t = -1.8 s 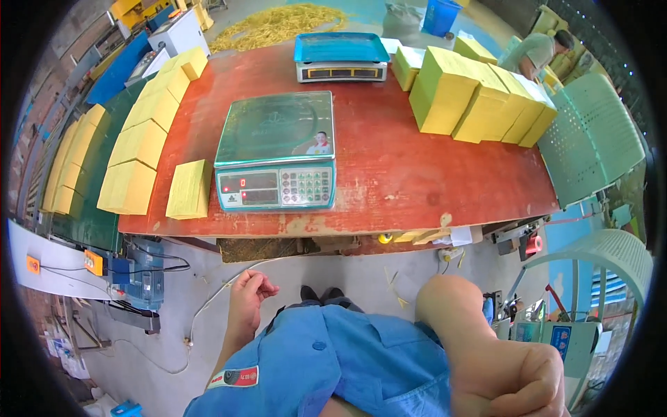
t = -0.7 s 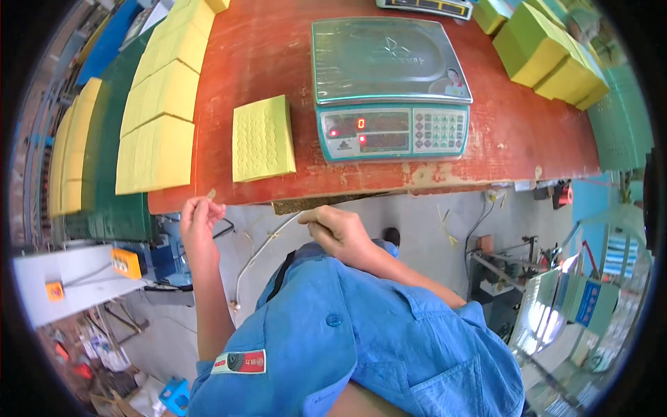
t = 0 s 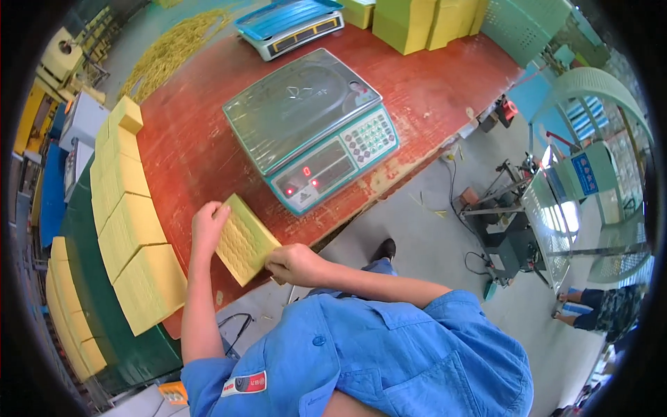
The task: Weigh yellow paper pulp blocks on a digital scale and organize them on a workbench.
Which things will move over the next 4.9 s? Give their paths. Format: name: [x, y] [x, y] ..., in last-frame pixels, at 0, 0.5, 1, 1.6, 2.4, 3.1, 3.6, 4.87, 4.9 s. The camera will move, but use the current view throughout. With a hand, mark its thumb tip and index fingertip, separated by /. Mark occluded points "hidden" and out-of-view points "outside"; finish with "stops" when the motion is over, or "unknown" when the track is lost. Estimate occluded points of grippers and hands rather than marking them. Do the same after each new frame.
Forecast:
thin yellow paper stack: [246, 240] [254, 253] [252, 262] [278, 256] [413, 96] stops
left hand: [226, 210]/[223, 211] [231, 281]/[227, 281] [254, 295]/[260, 283] [287, 293]/[268, 269] [372, 213]/[360, 217] [374, 206]/[362, 209] stops
right hand: [272, 270]/[274, 268] [309, 249]/[304, 250] [290, 264]/[287, 270] [326, 267]/[303, 234] [433, 109]/[429, 100] [440, 103]/[435, 98] [445, 137]/[438, 132] [439, 158]/[432, 153] [438, 161]/[430, 157]

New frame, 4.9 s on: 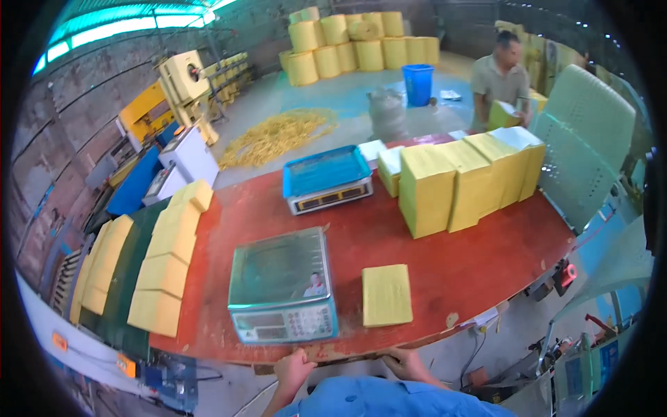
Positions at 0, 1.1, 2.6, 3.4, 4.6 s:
yellow paper block: [163, 314] [163, 314] [163, 314] [170, 319] [211, 353]
left hand: [317, 365]/[303, 363] [312, 367]/[299, 364] [185, 360]/[185, 362] [165, 312]/[160, 296] [196, 355]/[190, 335]
right hand: [385, 360]/[382, 353] [387, 362]/[384, 349] [254, 377]/[252, 372] [223, 374]/[224, 369] [226, 371]/[229, 363]

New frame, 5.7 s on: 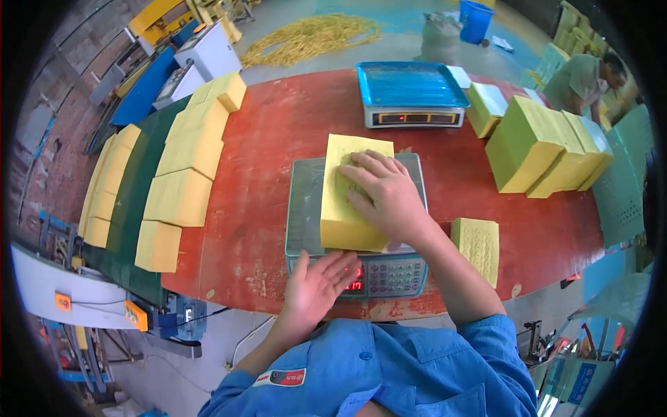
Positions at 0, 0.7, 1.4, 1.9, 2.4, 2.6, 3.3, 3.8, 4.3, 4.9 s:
yellow paper block: [354, 193] [333, 195] [347, 233] stops
yellow paper block: [188, 198] [188, 198] [183, 194] [239, 268] [238, 289] [235, 295] [204, 292] [281, 162] [347, 149] [343, 151]
left hand: [305, 246]/[337, 243] [362, 257]/[349, 229] [201, 202]/[180, 188] [227, 290]/[228, 257] [218, 313]/[223, 306] [212, 309]/[229, 298] [186, 304]/[202, 293] [214, 184]/[257, 170] [295, 139]/[320, 140] [273, 143]/[306, 146]
right hand: [356, 193]/[350, 170] [333, 177]/[324, 156] [171, 209]/[163, 197] [215, 248]/[222, 241] [235, 289]/[252, 264] [230, 298]/[248, 269] [214, 297]/[230, 273] [352, 167]/[354, 150] [392, 135]/[380, 142] [392, 149]/[382, 147]

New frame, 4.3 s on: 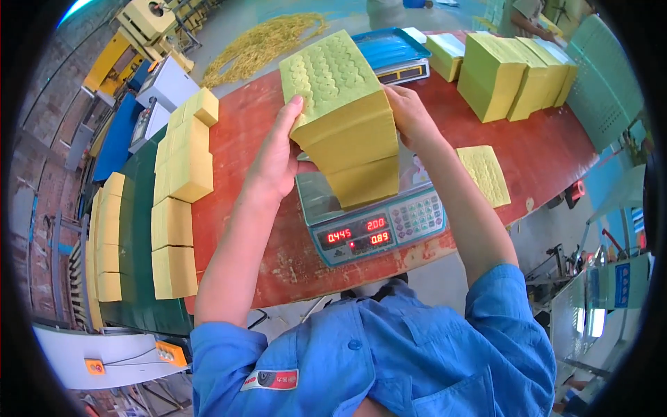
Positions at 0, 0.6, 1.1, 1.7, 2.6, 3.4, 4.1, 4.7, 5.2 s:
left hand: [292, 99]/[311, 104] [269, 117]/[297, 118] [309, 115]/[317, 104] [310, 288]/[319, 273] [285, 339]/[296, 337] [302, 302]/[314, 301] [335, 239]/[344, 233] [462, 224]/[467, 217] [478, 205]/[479, 196]
right hand: [372, 84]/[362, 96] [376, 98]/[365, 101] [370, 93]/[348, 97] [412, 244]/[392, 228] [343, 342]/[334, 333] [358, 318]/[347, 314] [403, 268]/[389, 265] [409, 280]/[398, 273] [478, 263]/[467, 259]

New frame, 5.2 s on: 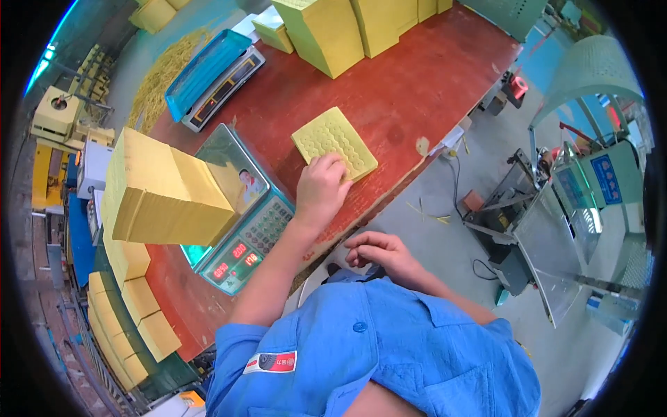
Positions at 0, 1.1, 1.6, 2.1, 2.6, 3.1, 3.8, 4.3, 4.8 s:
yellow paper block: [206, 203] [206, 203] [206, 203] [206, 203] [206, 203] [206, 203] [206, 203] [211, 231] [221, 226]
yellow paper block: [146, 190] [146, 190] [146, 190] [146, 190] [146, 190] [146, 190] [146, 190] [155, 206] [159, 202]
few yellow paper sheets: [333, 141] [299, 222] [106, 171] [127, 163] [119, 182] hidden hidden hidden hidden
left hand: [346, 180]/[342, 172] [275, 243]/[281, 248] [95, 187]/[103, 200] [112, 181]/[121, 192] [126, 283]/[141, 296] [156, 339]/[174, 343] [107, 254]/[115, 234] [123, 210]/[143, 198] [129, 204]/[155, 197]
right hand: [360, 251]/[347, 248] [346, 224]/[339, 214] [120, 146]/[113, 117] [140, 141]/[140, 122] [183, 173]/[175, 174] [259, 206]/[244, 206] [197, 136]/[196, 132] [193, 157]/[194, 169] [259, 219]/[254, 227]

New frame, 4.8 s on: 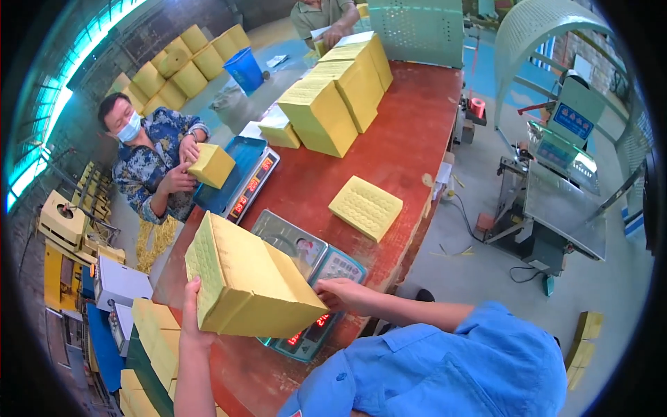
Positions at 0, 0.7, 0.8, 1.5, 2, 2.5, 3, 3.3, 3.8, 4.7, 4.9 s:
yellow paper block: [287, 297] [409, 151] [414, 145] [427, 116] [429, 105] [421, 71] [415, 58] [413, 59] [413, 59] hidden hidden
yellow paper block: [227, 276] [383, 128] [388, 122] [421, 60] [414, 64] [412, 46] [406, 38] [404, 40] [404, 40] hidden hidden
left hand: [194, 281]/[219, 277] [363, 135]/[370, 141] [371, 128]/[376, 135] [414, 62]/[400, 40] [410, 84]/[413, 59] [413, 60]/[413, 36] [407, 46]/[407, 25] [462, 84]/[468, 69] [400, 176]/[393, 173] outside outside
right hand: [319, 284]/[314, 295] [420, 143]/[411, 147] [423, 136]/[415, 141] [447, 126]/[448, 126] [424, 126]/[423, 127] [426, 84]/[431, 90] [419, 70]/[423, 75] [424, 76]/[426, 80] [421, 165]/[430, 168] [311, 406]/[322, 406] [296, 408]/[306, 408]

